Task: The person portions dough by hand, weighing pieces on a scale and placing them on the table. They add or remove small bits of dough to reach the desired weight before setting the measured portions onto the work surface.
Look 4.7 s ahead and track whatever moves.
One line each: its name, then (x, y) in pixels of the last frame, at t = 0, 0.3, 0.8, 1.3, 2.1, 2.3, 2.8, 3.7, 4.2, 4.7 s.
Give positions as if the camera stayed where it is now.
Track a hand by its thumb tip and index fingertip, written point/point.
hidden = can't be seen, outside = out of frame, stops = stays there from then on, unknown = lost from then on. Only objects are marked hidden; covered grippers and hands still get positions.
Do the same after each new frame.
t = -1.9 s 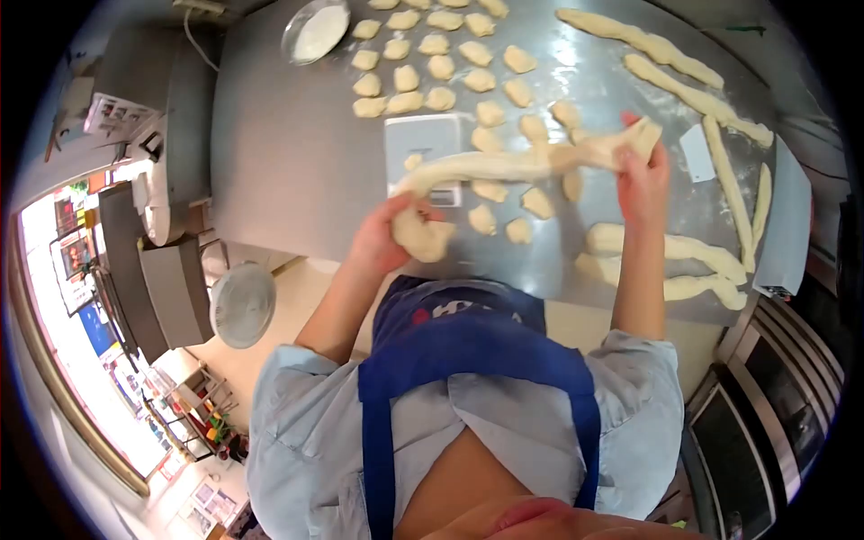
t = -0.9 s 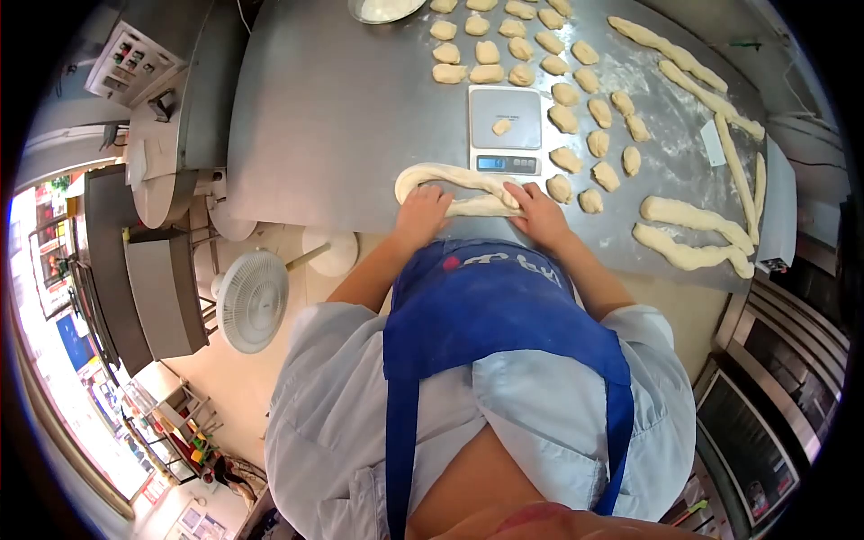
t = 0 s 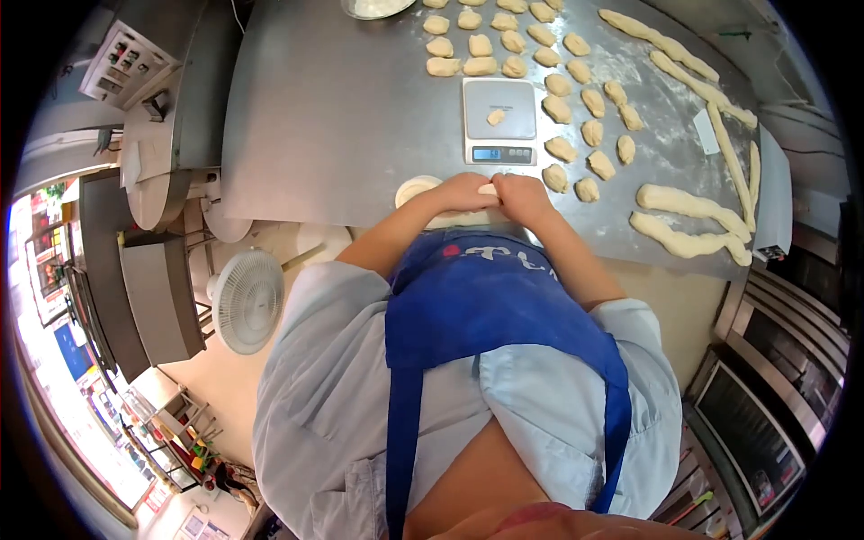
rounded dough portion: hidden hidden (493, 128) (513, 110) (513, 110) (513, 110) (496, 116) (514, 111) (511, 109) (478, 149)
left hand: (494, 203)/(488, 202) (498, 205)/(491, 207) (487, 200)/(486, 185) (476, 201)/(475, 184) (505, 208)/(500, 192) (498, 212)/(493, 195) (491, 207)/(483, 187) (501, 209)/(498, 182) (505, 185)/(499, 171) (475, 137)/(489, 138)
right hand: (500, 199)/(502, 189) (500, 193)/(503, 189) (484, 140)/(487, 114) (487, 196)/(479, 179) (501, 196)/(500, 188) (499, 205)/(501, 201) (490, 108)/(496, 101) (492, 195)/(494, 193) (516, 119)/(518, 103) (502, 143)/(506, 132)

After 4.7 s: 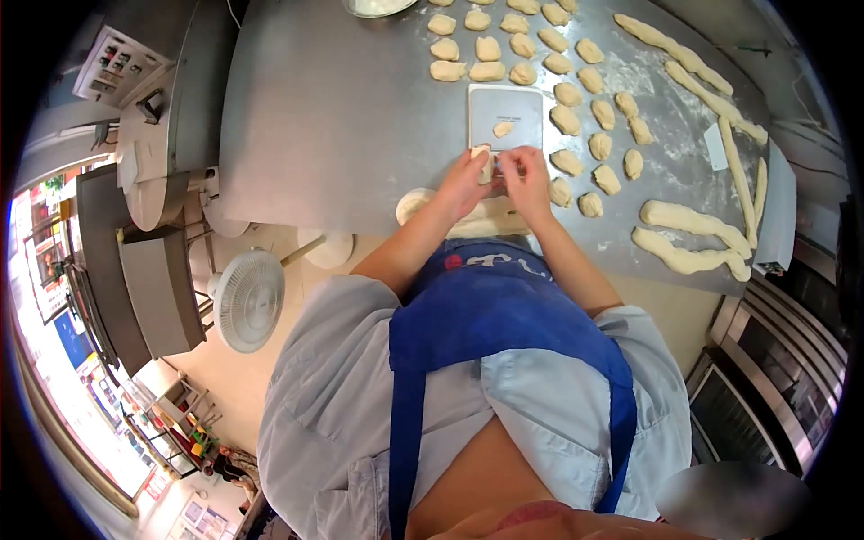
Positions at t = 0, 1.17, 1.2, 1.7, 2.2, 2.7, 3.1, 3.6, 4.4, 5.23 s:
long dough rope: (432, 211) (432, 211) (432, 211) (432, 211) (432, 211) (445, 217) (445, 218) (458, 216) stops
rounded dough portion: (482, 163) (478, 190) (482, 194) (520, 182) (631, 82) (617, 75) (611, 74) (623, 73) stops
left hand: (479, 150)/(494, 150) (462, 156)/(492, 164) (466, 158)/(496, 167) (523, 173)/(528, 166) (530, 170)/(533, 168) (479, 215)/(478, 194) (482, 218)/(476, 198) (493, 213)/(481, 192) (502, 217)/(493, 214) (455, 203)/(444, 187)
right hand: (506, 159)/(512, 147) (488, 191)/(507, 165) (487, 193)/(505, 165) (536, 198)/(551, 169) (638, 82)/(637, 79) (626, 76)/(628, 70) (611, 73)/(615, 65) (527, 176)/(517, 152) (500, 202)/(502, 199) (462, 203)/(455, 186)

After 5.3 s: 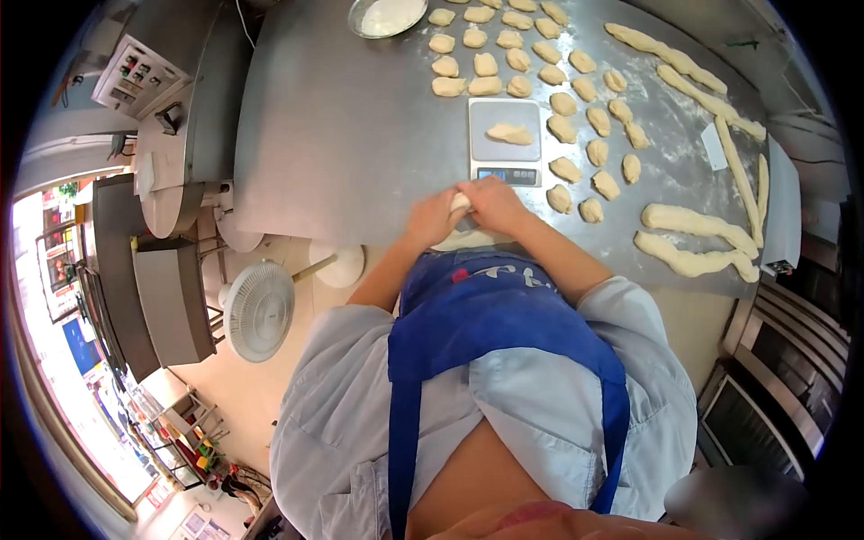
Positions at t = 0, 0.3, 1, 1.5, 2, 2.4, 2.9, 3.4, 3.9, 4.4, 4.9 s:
long dough rope: (458, 223) (466, 231) (475, 231) (480, 227) stops
tapered dough portion: (510, 134) (510, 134) (510, 134) (500, 167) (516, 201) (521, 183) (499, 124) (499, 124) (499, 125) (507, 170) (499, 129)
left hand: (463, 209)/(454, 197) (487, 204)/(488, 204) (489, 228)/(487, 211) (503, 184)/(500, 162) (523, 220)/(530, 198) (519, 188)/(525, 168) (515, 219)/(509, 203) (510, 218)/(505, 200) (497, 211)/(490, 191) (503, 174)/(507, 163) (516, 216)/(511, 191)
right hand: (470, 212)/(461, 193) (494, 212)/(492, 200) (528, 162)/(535, 153) (504, 170)/(509, 160) (519, 203)/(517, 193) (521, 203)/(524, 200) (537, 200)/(539, 199) (515, 197)/(518, 189) (515, 124)/(514, 118) (515, 171)/(518, 171) (553, 173)/(552, 172)

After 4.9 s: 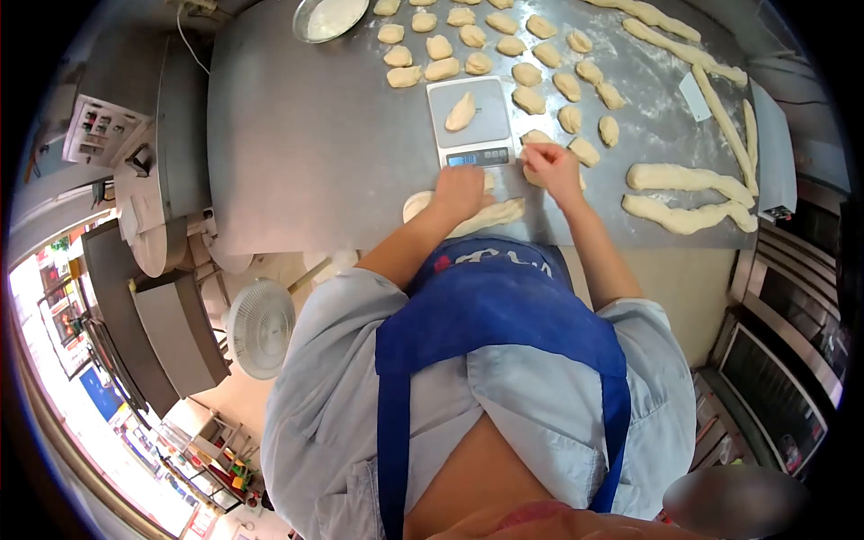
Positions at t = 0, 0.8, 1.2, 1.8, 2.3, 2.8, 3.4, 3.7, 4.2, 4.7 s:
long dough rope: (452, 213) (453, 211) (457, 207) (450, 216) (445, 227) (446, 217) (448, 225) (444, 233) (453, 225) (451, 214)
tapered dough portion: (460, 112) (463, 114) (629, 69) (629, 76) stops
oblong dough portion: hidden hidden hidden hidden hidden (447, 157) (465, 125) (465, 125) (477, 138) (489, 152)
oval dough portion: hidden hidden hidden hidden hidden hidden hidden hidden (444, 144) (477, 101)
left hand: (493, 199)/(483, 173) (471, 209)/(465, 189) (461, 210)/(462, 190) (473, 187)/(468, 179) (472, 211)/(457, 204) (449, 203)/(438, 180) (469, 200)/(465, 195) (483, 222)/(477, 211) (470, 207)/(457, 195) (442, 202)/(431, 183)
right hand: (524, 149)/(523, 147) (479, 119)/(464, 107) (624, 79)/(631, 73) (472, 185)/(468, 168) (481, 197)/(484, 196) (446, 157)/(437, 135) (480, 208)/(475, 196) (480, 204)/(481, 203) (444, 165)/(438, 135) (504, 163)/(500, 150)

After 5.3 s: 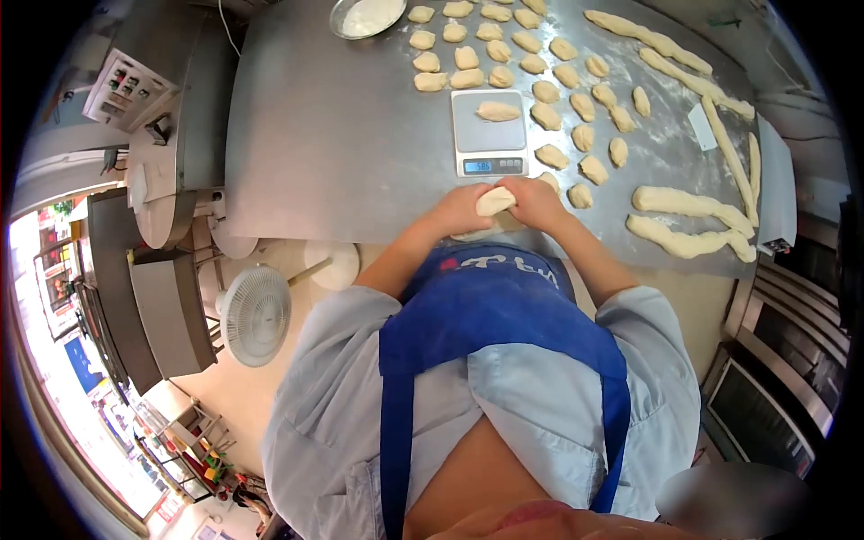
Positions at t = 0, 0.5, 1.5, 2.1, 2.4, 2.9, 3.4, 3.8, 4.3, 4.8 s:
long dough rope: (475, 220) (439, 231) (459, 221) (459, 217) (469, 228) (464, 230) (451, 226) (462, 219) (467, 225) (474, 219)
oblong dough portion: (531, 189) (550, 214) stops
oval dough portion: (498, 111) (498, 111) (495, 111) (621, 196) (617, 203) stops
blocky dough portion: hidden (465, 210) (472, 132) (493, 125) stops
oval dough portion: hidden hidden hidden hidden hidden hidden (460, 204) (499, 108) stops
left hand: (494, 221)/(493, 194) (459, 230)/(459, 217) (482, 214)/(479, 187) (471, 201)/(461, 189) (500, 201)/(494, 195) (498, 230)/(490, 222) (483, 211)/(484, 199) (466, 205)/(463, 187) (487, 213)/(482, 205) (482, 220)/(477, 191)
right hand: (508, 206)/(499, 188) (488, 214)/(486, 208) (468, 135)/(468, 111) (616, 199)/(629, 194) (507, 207)/(496, 178) (498, 213)/(498, 208) (457, 197)/(453, 171) (474, 183)/(468, 171) (486, 213)/(490, 209) (505, 134)/(511, 126)

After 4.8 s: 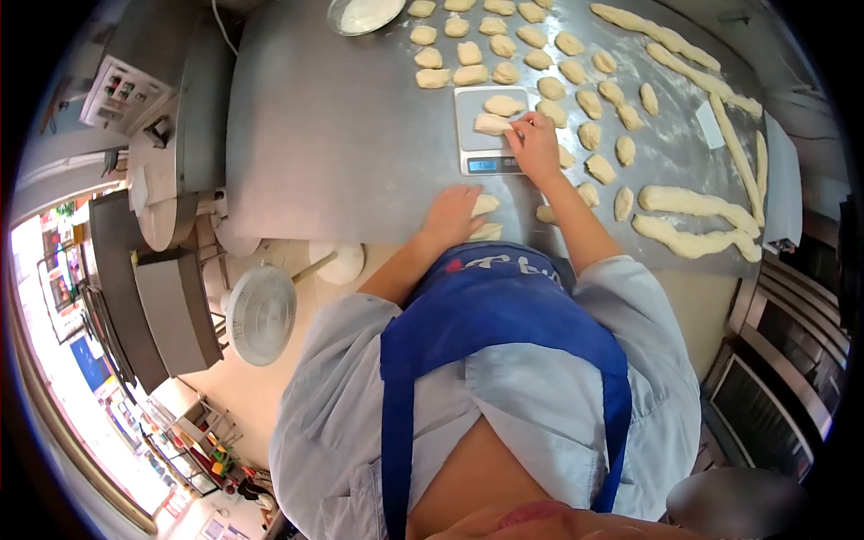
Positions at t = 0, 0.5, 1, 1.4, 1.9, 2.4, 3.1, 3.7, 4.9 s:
long dough rope: (478, 219) (473, 216) (473, 224) (461, 227) (464, 225) (461, 213) (473, 211) (473, 215) (465, 211)
blocky dough portion: (494, 124) (667, 161) (660, 174) stops
oval dough portion: (504, 105) (504, 105) (504, 105) (504, 105) (504, 105) (504, 105) (663, 138) (658, 151) (658, 151)
left hand: (486, 221)/(481, 191) (475, 218)/(469, 186) (490, 202)/(484, 188) (477, 236)/(481, 215) (496, 228)/(498, 206) (501, 211)/(497, 195) (475, 215)/(472, 190) (494, 194)/(496, 189) (472, 206)/(464, 183)
right hand: (510, 133)/(516, 125) (669, 172)/(675, 174) (507, 201)/(499, 173) (492, 221)/(487, 204) (499, 212)/(499, 205) (502, 146)/(506, 144) (666, 142)/(677, 143) (499, 199)/(496, 179) (479, 162)/(474, 134)

